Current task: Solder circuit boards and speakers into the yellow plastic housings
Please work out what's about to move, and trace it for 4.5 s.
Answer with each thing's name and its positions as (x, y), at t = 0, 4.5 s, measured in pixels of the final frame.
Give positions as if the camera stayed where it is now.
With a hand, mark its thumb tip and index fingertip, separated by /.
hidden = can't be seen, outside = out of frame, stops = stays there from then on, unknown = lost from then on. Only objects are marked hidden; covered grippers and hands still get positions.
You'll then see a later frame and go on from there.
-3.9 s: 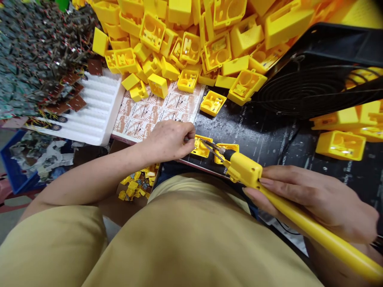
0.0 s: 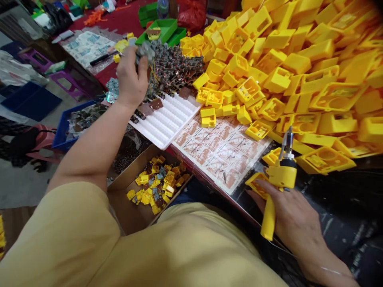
yellow soldering gun: (280, 177) outside
left hand: (150, 52)/(146, 56) (266, 179)/(250, 171)
right hand: (253, 189)/(256, 180) (320, 243)/(327, 234)

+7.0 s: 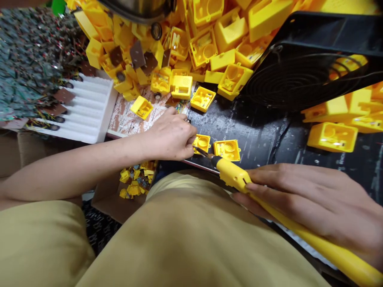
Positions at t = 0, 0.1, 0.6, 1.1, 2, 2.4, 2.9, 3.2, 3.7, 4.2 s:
yellow soldering gun: hidden (232, 175) (236, 173) (229, 152) (221, 125) (233, 125) (237, 120) (250, 100) (255, 102) (254, 109)
yellow plastic housing: (227, 150) (227, 150) (227, 150) (227, 150) (205, 140) (209, 140) stops
yellow plastic housing: (201, 144) (201, 144) (201, 144) (201, 146) (182, 134) stops
circuit board with wired speaker: hidden hidden hidden hidden (174, 143) (167, 85) (169, 75) (194, 114) hidden hidden
left hand: (189, 145)/(183, 146) (188, 146)/(182, 146) (188, 146)/(183, 146) (187, 146)/(183, 145) (172, 118)/(179, 115) (175, 53)/(166, 54) (168, 44)/(161, 46) (194, 95)/(186, 98) (213, 144)/(215, 137) (191, 120)/(188, 127)

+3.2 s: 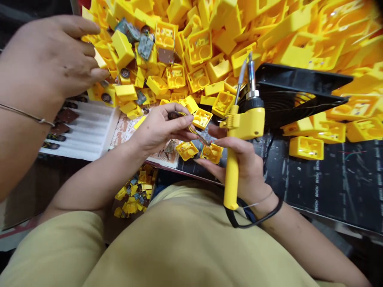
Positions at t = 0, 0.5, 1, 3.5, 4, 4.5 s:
yellow soldering gun: (244, 124) (249, 127) (247, 130) (268, 171) (267, 173) hidden
left hand: (199, 119)/(190, 120) (218, 160)/(218, 154) (199, 141)/(194, 145) (202, 148)/(200, 150) (202, 144)/(200, 145) (204, 143)/(198, 145)
right hand: (203, 162)/(218, 146) (215, 159)/(228, 148) (209, 168)/(217, 150) (273, 188)/(284, 166) (270, 189)/(282, 178) unknown

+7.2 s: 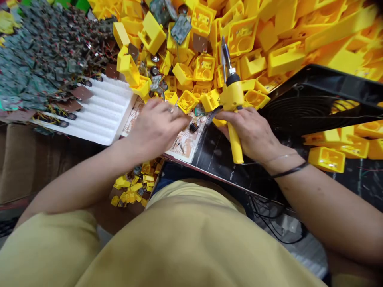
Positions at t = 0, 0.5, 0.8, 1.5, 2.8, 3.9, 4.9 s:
yellow soldering gun: (232, 97) (273, 139) (270, 136) (263, 133) (280, 188) (265, 198) hidden
yellow plastic housing: (220, 120) (236, 153) (241, 151) (231, 155) (225, 156) (230, 160) (232, 160)
circuit board with wired speaker: (194, 125) (200, 117) (203, 130) (193, 152) hidden hidden hidden
right hand: (221, 128)/(215, 120) (236, 167)/(247, 150) (236, 165)/(248, 150) (230, 171)/(236, 150) (279, 199)/(292, 190) (293, 225)/(278, 222) unknown

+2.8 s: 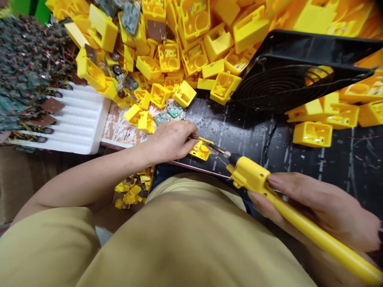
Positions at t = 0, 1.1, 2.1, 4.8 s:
yellow soldering gun: (250, 175) (238, 186) hidden (312, 132)
yellow plastic housing: (184, 93) (184, 93) (184, 93) (203, 121)
left hand: (195, 139)/(193, 139) (192, 151)/(190, 153) (194, 150)/(190, 147) (196, 114)/(204, 112)
right hand: (252, 186)/(258, 176) (263, 212)/(251, 210) unknown

